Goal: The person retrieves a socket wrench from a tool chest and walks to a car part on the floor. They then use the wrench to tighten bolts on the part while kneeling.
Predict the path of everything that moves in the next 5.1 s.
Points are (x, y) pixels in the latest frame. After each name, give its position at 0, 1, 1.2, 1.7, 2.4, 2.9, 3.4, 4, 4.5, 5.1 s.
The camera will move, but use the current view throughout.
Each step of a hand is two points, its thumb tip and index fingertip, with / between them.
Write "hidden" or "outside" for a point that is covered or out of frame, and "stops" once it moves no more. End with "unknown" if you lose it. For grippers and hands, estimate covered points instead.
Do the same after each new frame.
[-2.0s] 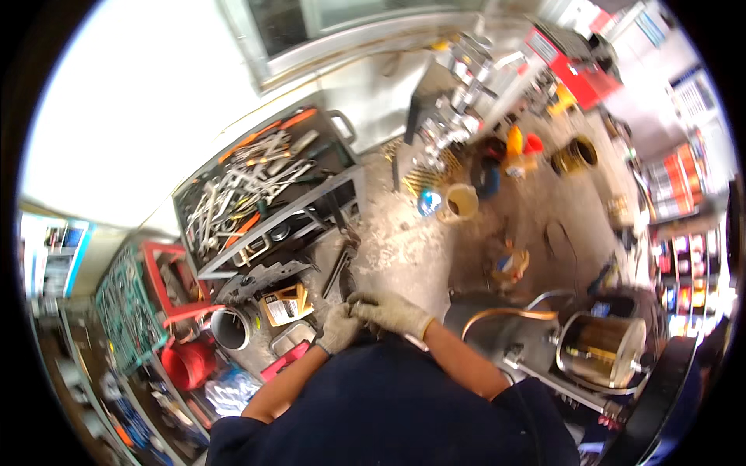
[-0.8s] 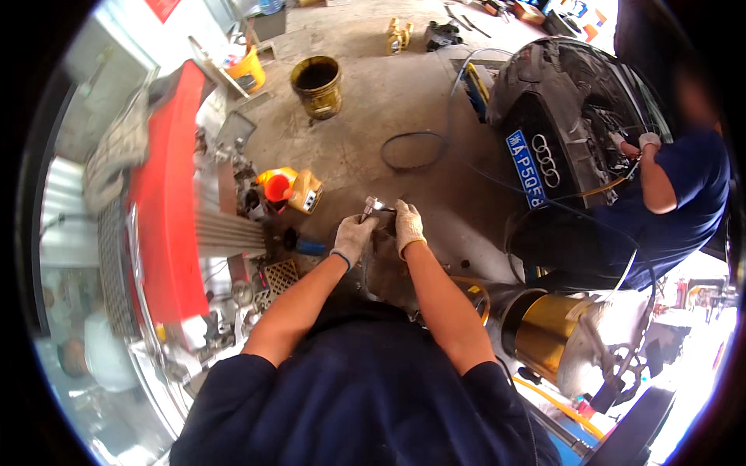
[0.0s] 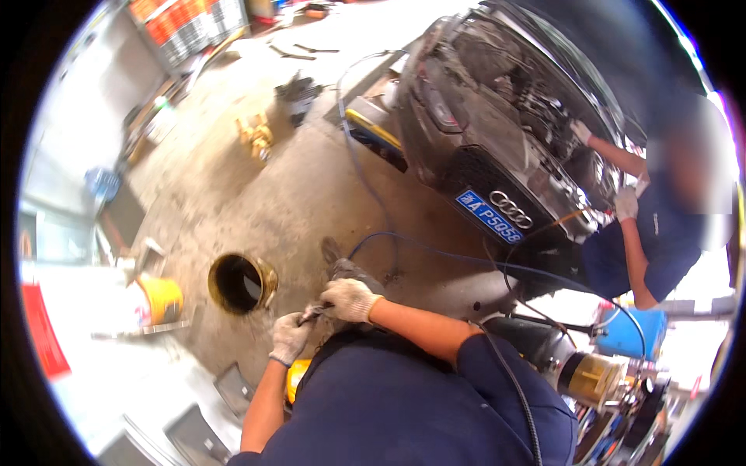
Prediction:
chrome ratchet socket wrench: (312, 311) (169, 90) (181, 60) (229, 8) outside (246, 26) (281, 68) (264, 88) stops
left hand: (314, 318)/(308, 324) (171, 95)/(169, 100) (179, 66)/(177, 69) (229, 12)/(224, 17) outside (259, 14)/(268, 18) (306, 67)/(316, 70) (299, 80)/(310, 85) (302, 81)/(314, 86) (296, 75)/(303, 83)
right hand: (331, 308)/(328, 304) (177, 80)/(175, 80) (184, 54)/(185, 52) (231, 6)/(233, 4) outside/(260, 0) (246, 24)/(246, 28) (280, 69)/(279, 72) (266, 87)/(265, 90) (268, 82)/(267, 87) (271, 87)/(272, 92)

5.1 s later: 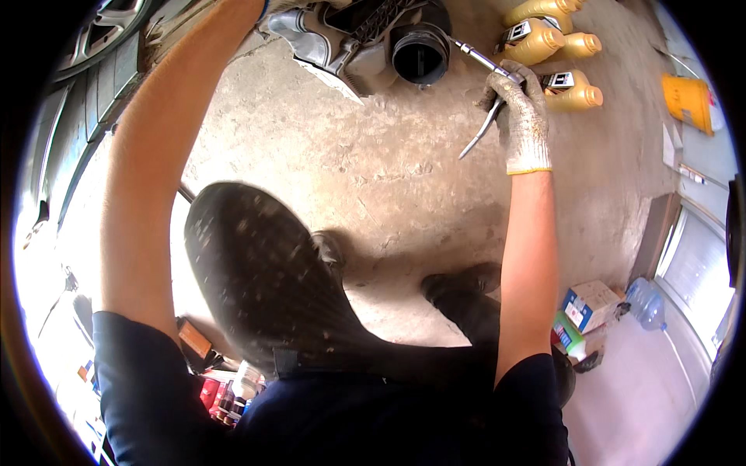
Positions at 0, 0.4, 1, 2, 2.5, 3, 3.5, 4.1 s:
chrome ratchet socket wrench: (501, 79) (481, 69) (480, 91) (474, 90) (476, 80) (478, 70) (488, 91) (500, 102)
black plastic air filter housing: (361, 37) (375, 43) (368, 70) hidden hidden hidden (389, 134) (397, 134)
left hand: (365, 36)/outside (358, 42)/outside (336, 55)/(358, 9) unknown
right hand: (491, 76)/(497, 63) (475, 65)/(483, 55) (469, 86)/(478, 79) (464, 85)/(459, 86) (460, 93)/(469, 76) (462, 83)/(472, 68) (496, 109)/(492, 64) (504, 112)/(506, 90)

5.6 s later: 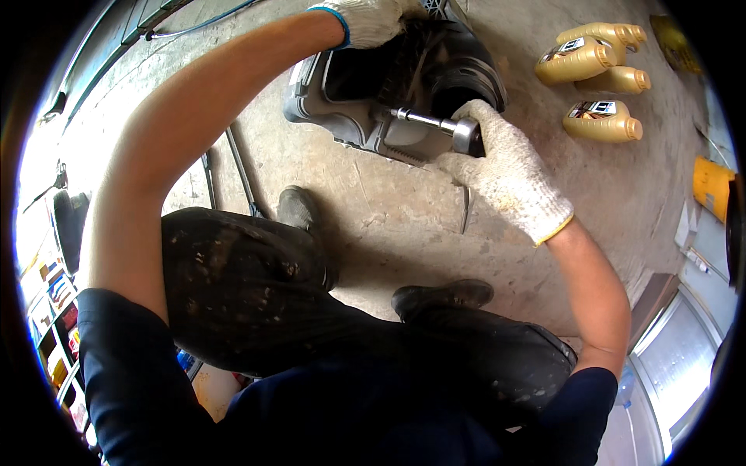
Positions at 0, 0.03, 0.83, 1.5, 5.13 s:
chrome ratchet socket wrench: (462, 134) (463, 134) (465, 132) (457, 125) (491, 153)
right hand: (445, 162)/(460, 126) (445, 162)/(460, 127) (453, 152)/(466, 129) (449, 142)/(461, 118) (486, 163)/(489, 145)

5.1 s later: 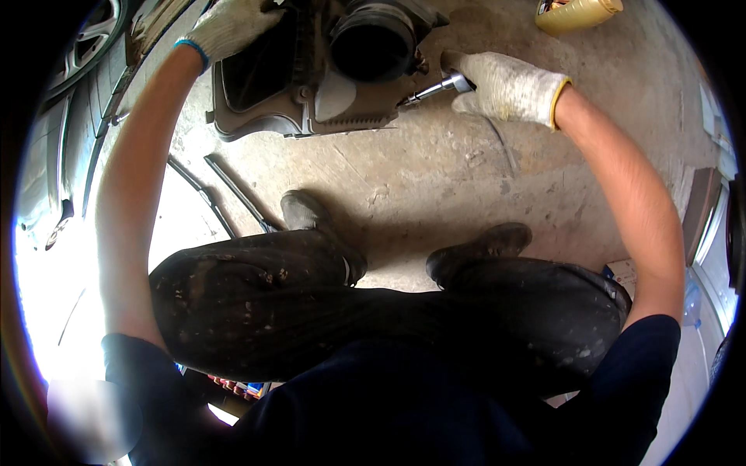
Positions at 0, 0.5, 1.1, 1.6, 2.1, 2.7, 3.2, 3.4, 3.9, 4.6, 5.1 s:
chrome ratchet socket wrench: (457, 83) (455, 77) (441, 95) (453, 92) (465, 94) (447, 93) (433, 83) (423, 80) (462, 95) (462, 90) (470, 100)
black plastic air filter housing: hidden hidden (308, 68) hidden hidden (304, 68) (306, 58) (298, 39) (319, 48) (321, 55) (320, 60)
right hand: (455, 95)/(451, 75) (460, 100)/(456, 79) (452, 108)/(444, 85) (454, 111)/(450, 108) (467, 108)/(459, 83) (445, 117)/(441, 110) (437, 99)/(432, 89) (435, 85)/(423, 60) (459, 117)/(457, 103) (471, 92)/(469, 84) (464, 112)/(464, 102)

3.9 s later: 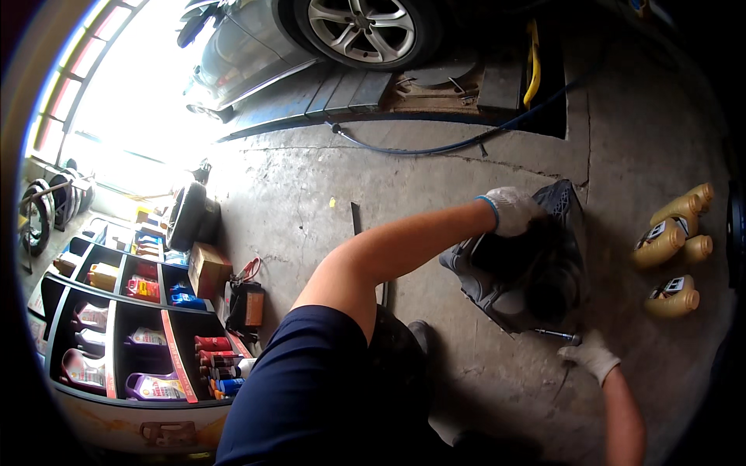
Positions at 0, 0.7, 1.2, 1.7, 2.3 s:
chrome ratchet socket wrench: (571, 339) (573, 336) (574, 346) (581, 337) (603, 325)
black plastic air filter housing: (525, 259) (521, 263) (517, 265) (516, 256) (503, 266)
left hand: (523, 226)/(541, 220) (527, 223)/(544, 218) (524, 225)/(541, 221) (504, 221)/(509, 218) (504, 217)/(516, 203)
right hand: (561, 353)/(565, 342) (577, 340)/(579, 334) (566, 351)/(569, 345) (569, 350)/(591, 319) (602, 334)/(606, 320)

